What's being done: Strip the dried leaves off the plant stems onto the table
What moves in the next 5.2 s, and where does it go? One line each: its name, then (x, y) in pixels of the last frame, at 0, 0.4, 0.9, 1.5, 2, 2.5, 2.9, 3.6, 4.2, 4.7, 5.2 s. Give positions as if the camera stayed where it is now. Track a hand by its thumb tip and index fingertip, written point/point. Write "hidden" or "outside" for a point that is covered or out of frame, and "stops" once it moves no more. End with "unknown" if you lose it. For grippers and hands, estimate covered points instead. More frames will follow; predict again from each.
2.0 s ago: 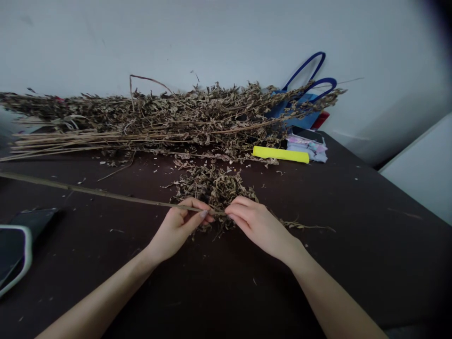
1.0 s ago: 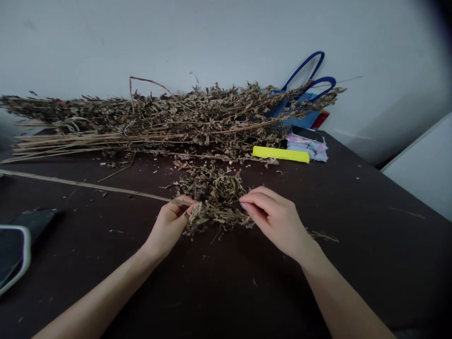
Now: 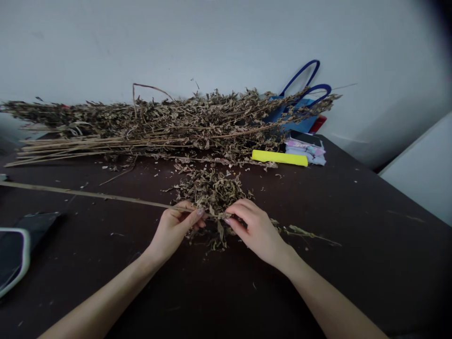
left hand: (202, 212)/(203, 218) (203, 212)/(205, 218) (203, 212)/(205, 218) (201, 212)/(204, 217) (204, 213)/(205, 219) (206, 213)/(208, 223) (208, 214)/(213, 220) (206, 211)/(209, 218) (205, 211)/(210, 218) (195, 203)/(194, 209) (192, 201)/(190, 207)
right hand: (232, 219)/(226, 217) (233, 212)/(233, 215) (230, 212)/(228, 213) (233, 215)/(234, 219) (231, 213)/(232, 217) (233, 208)/(234, 214) (233, 205)/(234, 210) (231, 206)/(229, 208) (244, 200)/(233, 197) (210, 313)/(190, 308) (214, 244)/(200, 239)

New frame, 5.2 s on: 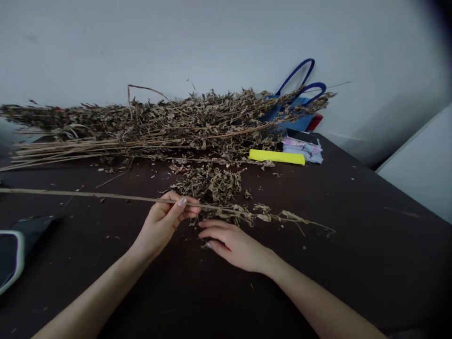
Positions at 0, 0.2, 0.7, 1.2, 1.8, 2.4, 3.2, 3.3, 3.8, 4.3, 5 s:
left hand: (187, 201)/(185, 208) (188, 201)/(187, 207) (191, 206)/(195, 210) (195, 208)/(201, 212) (201, 212)/(201, 215) (200, 212)/(199, 215) (202, 213)/(201, 217) (203, 215)/(202, 219) (203, 216)/(198, 218) (196, 211)/(192, 214) (191, 205)/(185, 206)
right hand: (210, 244)/(196, 239) (205, 278)/(189, 277) (242, 210)/(236, 210) (231, 220)/(228, 225) (230, 219)/(226, 228) (225, 225)/(220, 229) (222, 226)/(223, 233) (221, 225)/(223, 233) (242, 200)/(230, 191) (253, 201)/(239, 194) (239, 228)/(240, 227)

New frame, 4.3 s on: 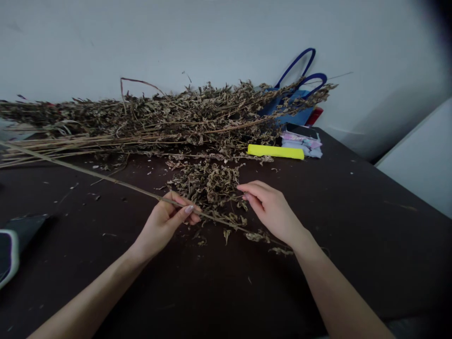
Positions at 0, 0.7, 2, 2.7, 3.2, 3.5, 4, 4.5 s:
long dried plant stem: (157, 197) (151, 194) (152, 205) (152, 201) (151, 200) stops
left hand: (193, 207)/(189, 210) (188, 201)/(182, 202) (205, 215)/(200, 215) (200, 211)/(199, 215) stops
right hand: (251, 196)/(237, 190) (237, 224)/(238, 223) (224, 219)/(224, 225) (248, 210)/(243, 216) (240, 221)/(234, 226) (235, 225)/(229, 230) (228, 215)/(223, 221) (229, 213)/(226, 219)

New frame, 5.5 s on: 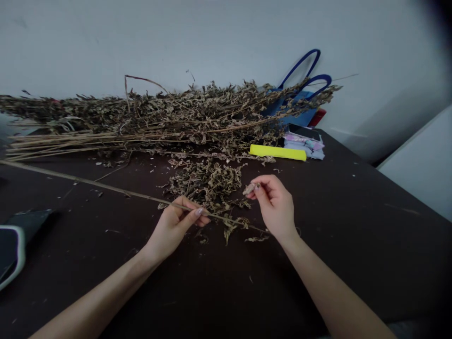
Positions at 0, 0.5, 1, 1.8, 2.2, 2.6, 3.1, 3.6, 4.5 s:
left hand: (202, 210)/(202, 215) (203, 211)/(202, 216) (209, 218)/(211, 226) (214, 221)/(212, 228) (210, 216)/(210, 223) (201, 209)/(200, 214) (199, 207)/(198, 212) (203, 212)/(204, 215) (213, 222)/(213, 226)
right hand: (254, 189)/(250, 188) (248, 194)/(240, 194) (223, 217)/(219, 222) (228, 210)/(226, 213) (246, 197)/(239, 195) (229, 314)/(214, 315) (234, 247)/(224, 255) (232, 214)/(226, 217) (223, 214)/(224, 220)

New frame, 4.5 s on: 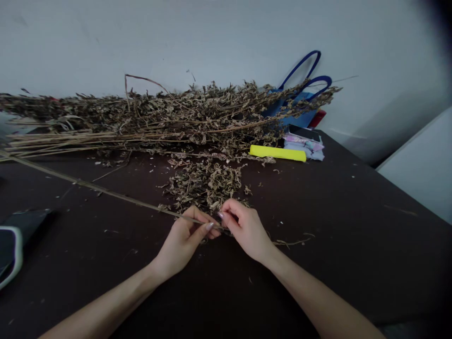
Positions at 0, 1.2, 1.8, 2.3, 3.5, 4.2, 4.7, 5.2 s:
long dried plant stem: (155, 208) (157, 206) (158, 208) (158, 206) (158, 206) (156, 204) (150, 199) (148, 198)
left hand: (213, 222)/(213, 227) (217, 224)/(215, 229) (223, 233)/(221, 241) (215, 223)/(213, 228) (213, 222)/(215, 227) (210, 218)/(211, 223) (197, 208)/(194, 211) (196, 206)/(191, 208)
right hand: (223, 215)/(224, 220) (219, 205)/(223, 212) (215, 209)/(221, 217) (231, 198)/(226, 203) (228, 213)/(224, 219) (245, 198)/(237, 196) (246, 216)/(242, 212) (244, 213)/(245, 217)

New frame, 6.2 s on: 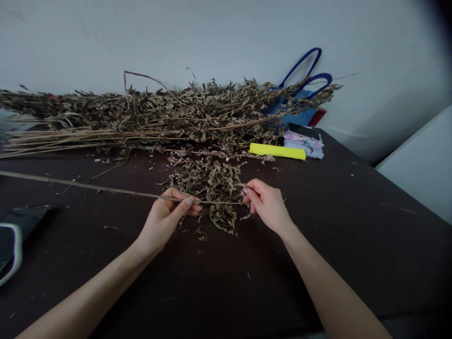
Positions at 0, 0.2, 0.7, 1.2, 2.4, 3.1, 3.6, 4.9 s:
long dried plant stem: (145, 195) (145, 195) (142, 194) (139, 189) (131, 183) stops
left hand: (192, 200)/(192, 203) (195, 201)/(192, 206) (196, 202)/(195, 207) (188, 197)/(185, 201) (172, 184)/(164, 190) stops
right hand: (247, 190)/(247, 196) (243, 188)/(245, 193) (250, 180)/(251, 186) (252, 189)/(245, 191) (251, 193)/(251, 196) (249, 191)/(244, 192) (246, 200)/(244, 197) (253, 187)/(247, 185)

